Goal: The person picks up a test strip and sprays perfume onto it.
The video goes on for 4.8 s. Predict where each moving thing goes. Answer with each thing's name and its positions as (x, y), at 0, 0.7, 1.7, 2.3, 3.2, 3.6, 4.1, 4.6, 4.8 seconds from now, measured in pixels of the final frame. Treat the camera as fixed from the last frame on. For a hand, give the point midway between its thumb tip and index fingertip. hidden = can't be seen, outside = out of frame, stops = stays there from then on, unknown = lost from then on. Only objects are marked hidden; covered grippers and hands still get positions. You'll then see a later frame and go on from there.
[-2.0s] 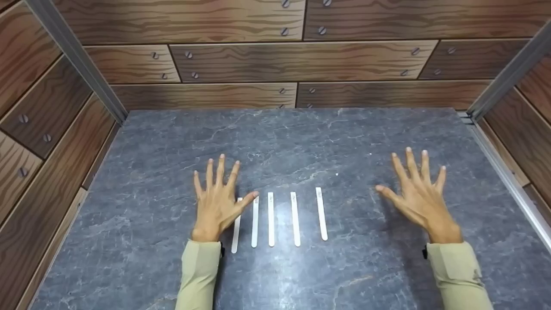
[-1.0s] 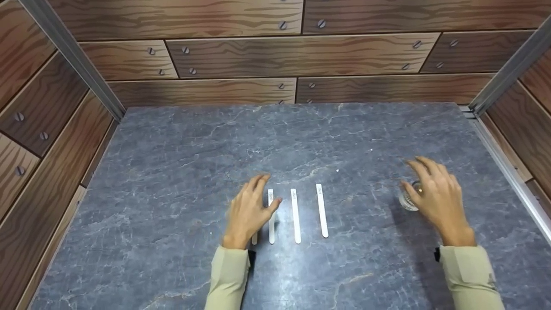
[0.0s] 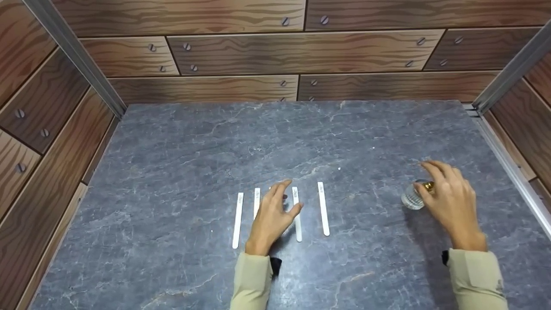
white paper test strip: (323, 208) (323, 208) (323, 208) (323, 208) (330, 205) (331, 207) (346, 215) (330, 196) (329, 197)
left hand: (304, 195) (319, 202) (328, 208) (331, 213) (326, 215) (327, 215) (333, 224) (333, 216) (334, 216)
right hand: (422, 179) (433, 178) (435, 180) (435, 184) (433, 186) (433, 186) (432, 187) stops

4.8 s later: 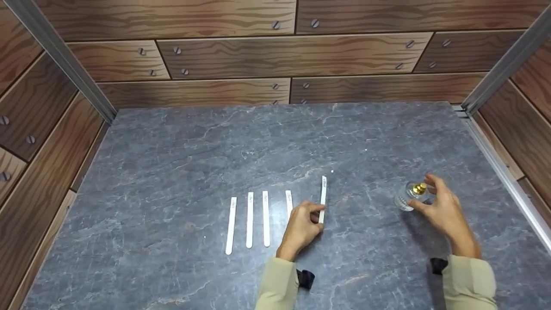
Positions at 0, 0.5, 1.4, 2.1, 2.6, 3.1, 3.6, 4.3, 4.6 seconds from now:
white paper test strip: (323, 200) (325, 200) (325, 200) (324, 200) (326, 198) (327, 192) stops
glass perfume bottle with gold sprayer: (410, 195) (411, 196) (401, 193) (409, 190) (410, 191) (398, 188) (384, 189) stops
left hand: (328, 219) (332, 219) (333, 218) (333, 218) (335, 215) (333, 210) stops
right hand: (422, 191) (418, 194) (405, 191) (412, 177) (413, 176) (395, 178) (381, 179) stops

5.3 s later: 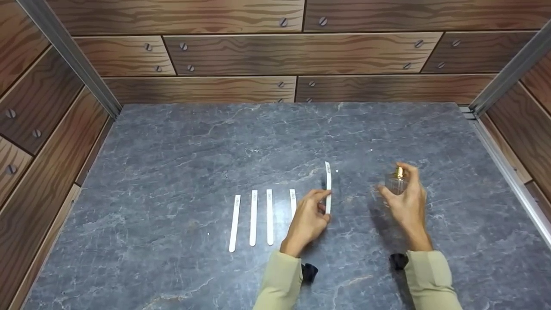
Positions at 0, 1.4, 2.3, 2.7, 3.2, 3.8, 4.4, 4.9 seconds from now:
white paper test strip: (329, 188) (326, 174) (332, 158) (337, 159) stops
left hand: (334, 206) (335, 193) (340, 179) (335, 180) (322, 188) (308, 197) (302, 207) (299, 212)

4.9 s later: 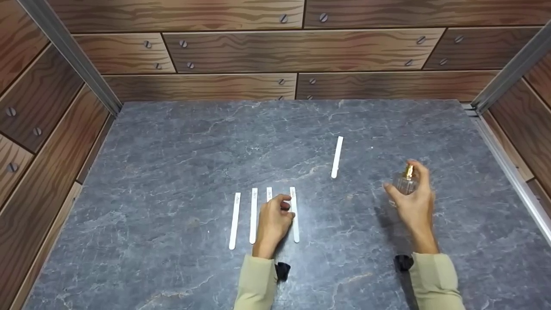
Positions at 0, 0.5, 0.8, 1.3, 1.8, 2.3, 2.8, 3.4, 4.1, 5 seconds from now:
white paper test strip: (294, 214) (294, 214) (294, 214) (297, 210) (310, 215) (310, 216) (315, 219) (309, 190) (314, 187) (320, 182)
glass perfume bottle with gold sprayer: (405, 183) (405, 184) (407, 184) (407, 184) (405, 184) (406, 184) (403, 183) (401, 183) (396, 181) (386, 177)
left hand: (299, 209) (301, 217) (303, 220) (298, 217) (300, 219) (302, 222) (305, 224) (312, 210) (320, 205) (325, 203)
right hand: (401, 177) (402, 177) (403, 177) (403, 178) (402, 177) (402, 177) (400, 176) (398, 175) (392, 174) (383, 172)

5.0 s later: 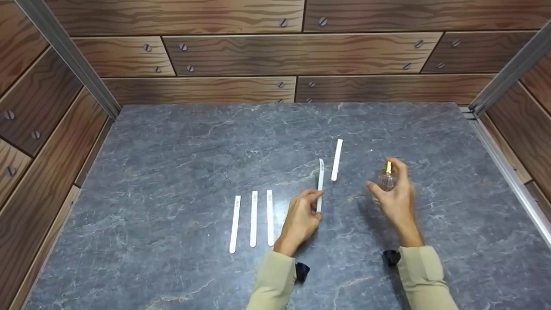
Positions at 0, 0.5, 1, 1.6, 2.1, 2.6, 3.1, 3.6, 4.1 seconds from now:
white paper test strip: (320, 185) (321, 186) (322, 187) (321, 186) (319, 185) (321, 179) (321, 176) (319, 170) (317, 164)
left hand: (325, 205) (327, 206) (328, 207) (326, 206) (325, 205) (326, 199) (330, 195) (330, 191) (328, 181)

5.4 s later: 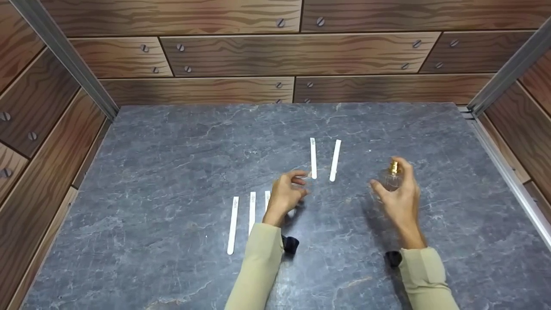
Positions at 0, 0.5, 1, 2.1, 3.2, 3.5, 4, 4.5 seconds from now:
white paper test strip: (267, 201) (267, 201) (267, 201) (267, 201) (267, 201) (267, 201) (270, 217) (272, 212)
left hand: (314, 187) (299, 190) (289, 198) (274, 213) (275, 222) (274, 223) (277, 226) (282, 229)

